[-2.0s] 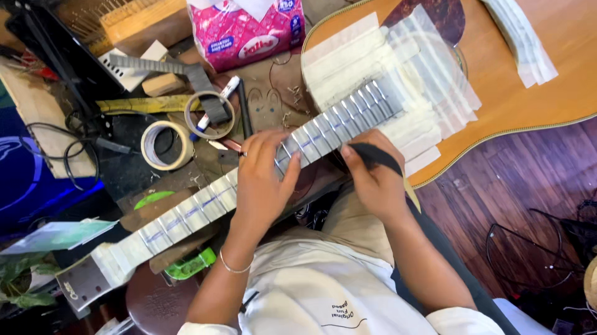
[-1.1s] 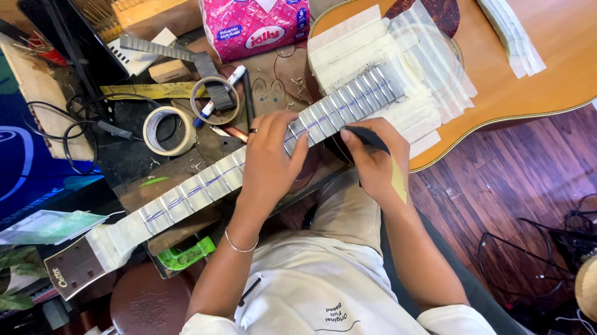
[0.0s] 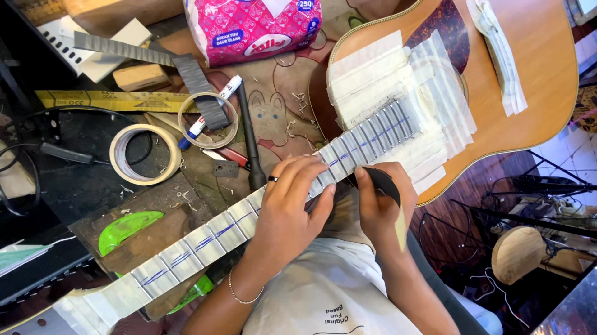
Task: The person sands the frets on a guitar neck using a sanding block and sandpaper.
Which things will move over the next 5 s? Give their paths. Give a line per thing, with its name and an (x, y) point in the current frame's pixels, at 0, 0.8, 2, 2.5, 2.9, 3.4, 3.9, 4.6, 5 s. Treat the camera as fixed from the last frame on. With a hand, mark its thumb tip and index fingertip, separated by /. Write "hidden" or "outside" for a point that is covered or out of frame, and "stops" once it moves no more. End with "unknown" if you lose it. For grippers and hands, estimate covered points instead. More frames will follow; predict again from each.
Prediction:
grey and yellow sandpaper strip: (389, 194) (375, 212) (422, 241) (413, 248) (406, 264) (367, 293) (345, 315) (373, 262) (366, 253)
left hand: (332, 184)/(326, 167) (333, 182)/(328, 166) (364, 238)/(353, 219) (347, 240)/(337, 225) (340, 256)/(333, 242) (341, 274)/(333, 259) (334, 279)/(331, 272) (330, 284)/(328, 278) (331, 299)/(340, 302)
right hand: (355, 163)/(361, 173) (355, 167)/(364, 177) (381, 234)/(376, 232) (356, 259)/(358, 236) (345, 272)/(345, 256) (347, 284)/(346, 279) (343, 297)/(339, 283) (334, 270)/(316, 255) (327, 257)/(321, 251)

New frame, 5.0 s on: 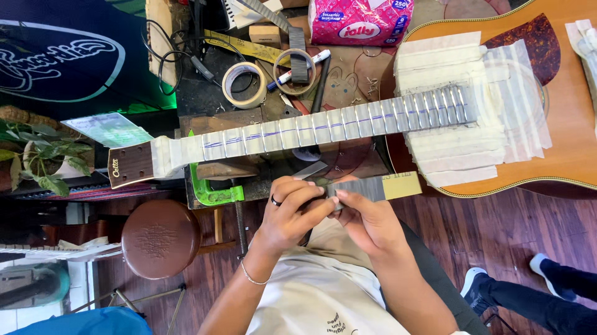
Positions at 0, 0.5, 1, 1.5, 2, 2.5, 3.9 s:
grey and yellow sandpaper strip: (375, 188) (396, 208) (397, 204) (414, 215) (418, 216) (447, 199) (439, 176)
left hand: (326, 196)/(334, 202) (335, 199)/(333, 177) (343, 205)/(342, 190) (355, 202)/(356, 186) (361, 198)/(358, 176) (391, 184)/(391, 163) (377, 166)/(383, 154)
right hand: (342, 193)/(338, 186) (341, 189)/(336, 184) (344, 192)/(342, 191) (359, 194)/(356, 190) (362, 208)/(371, 186) (398, 188)/(398, 174) (395, 148)/(396, 143)

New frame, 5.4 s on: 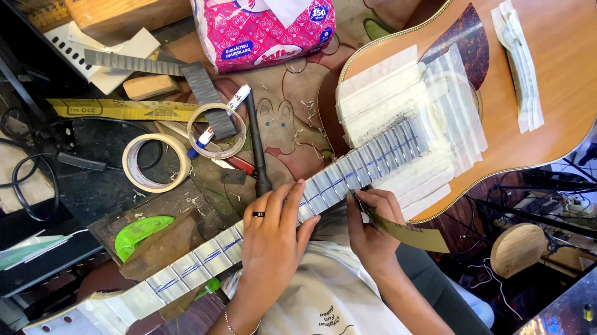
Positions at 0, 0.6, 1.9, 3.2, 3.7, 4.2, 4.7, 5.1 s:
grey and yellow sandpaper strip: (401, 229) (394, 223) (374, 196) (376, 160) (365, 148) (369, 181) (386, 222) (383, 211)
right hand: (351, 197)/(356, 193) (349, 196)/(357, 193) (342, 179)/(351, 176) (337, 173)/(349, 179) (334, 169)/(346, 169) (344, 178)/(349, 176) (348, 194)/(356, 195) (348, 188)/(355, 191)

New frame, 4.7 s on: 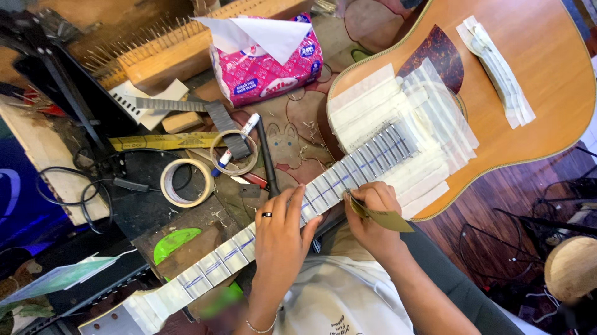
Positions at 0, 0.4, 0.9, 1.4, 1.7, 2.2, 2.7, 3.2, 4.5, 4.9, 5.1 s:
grey and yellow sandpaper strip: (381, 216) (377, 206) (364, 160) (347, 147) (386, 221) (370, 202) (355, 165) (343, 145) (353, 180) (355, 172) (363, 169)
right hand: (344, 193)/(351, 193) (343, 188)/(350, 190) (335, 174)/(342, 179) (330, 170)/(341, 169) (348, 196)/(354, 198) (341, 188)/(348, 188) (335, 177)/(344, 177) (332, 169)/(337, 163) (339, 184)/(344, 179) (336, 177)/(341, 172) (337, 179)/(345, 175)

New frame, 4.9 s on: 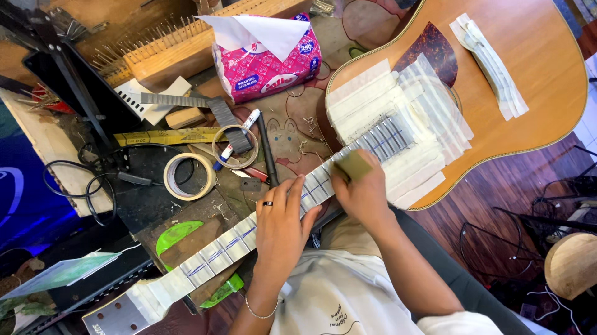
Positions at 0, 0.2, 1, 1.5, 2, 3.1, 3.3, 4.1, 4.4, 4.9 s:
grey and yellow sandpaper strip: (354, 165) (361, 162) (379, 207) (359, 184) (334, 159) (378, 208) (336, 161) (439, 199) (432, 199) (422, 199)
right hand: (335, 170)/(340, 166) (337, 173)/(344, 168) (345, 188)/(352, 188) (340, 178)/(346, 179) (332, 168)/(341, 168) (347, 190)/(353, 193) (334, 171)/(341, 171) (383, 188)/(386, 190) (379, 189)/(380, 191) (371, 194)/(372, 193)

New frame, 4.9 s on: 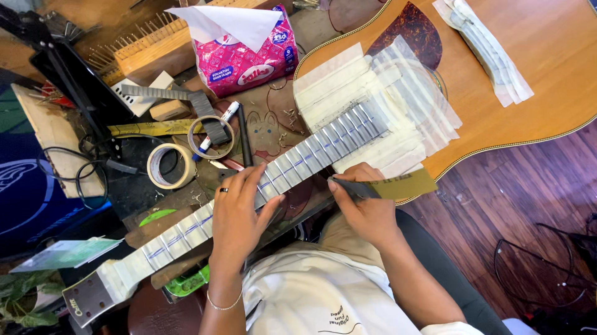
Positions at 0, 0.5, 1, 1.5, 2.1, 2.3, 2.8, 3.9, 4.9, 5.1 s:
grey and yellow sandpaper strip: (387, 187) (383, 187) (379, 190) (375, 190) (342, 203) (347, 191) (345, 188) (346, 179) (338, 175) (333, 172)
left hand: (282, 197)/(263, 166) (279, 197)/(263, 165) (279, 196)/(263, 165) (279, 195)/(263, 164) (275, 188)/(259, 161) (278, 186)/(259, 157) (306, 175)/(288, 136) (304, 178)/(294, 140) (302, 183)/(295, 145) (305, 185)/(300, 146)
right hand: (331, 181)/(334, 180) (331, 183)/(332, 185) (329, 181)/(332, 182) (325, 177)/(330, 177) (307, 176)/(307, 168) (305, 173)/(308, 167) (305, 169)/(308, 168) (312, 173)/(318, 170) (311, 174)/(316, 177) (317, 175)/(322, 181)

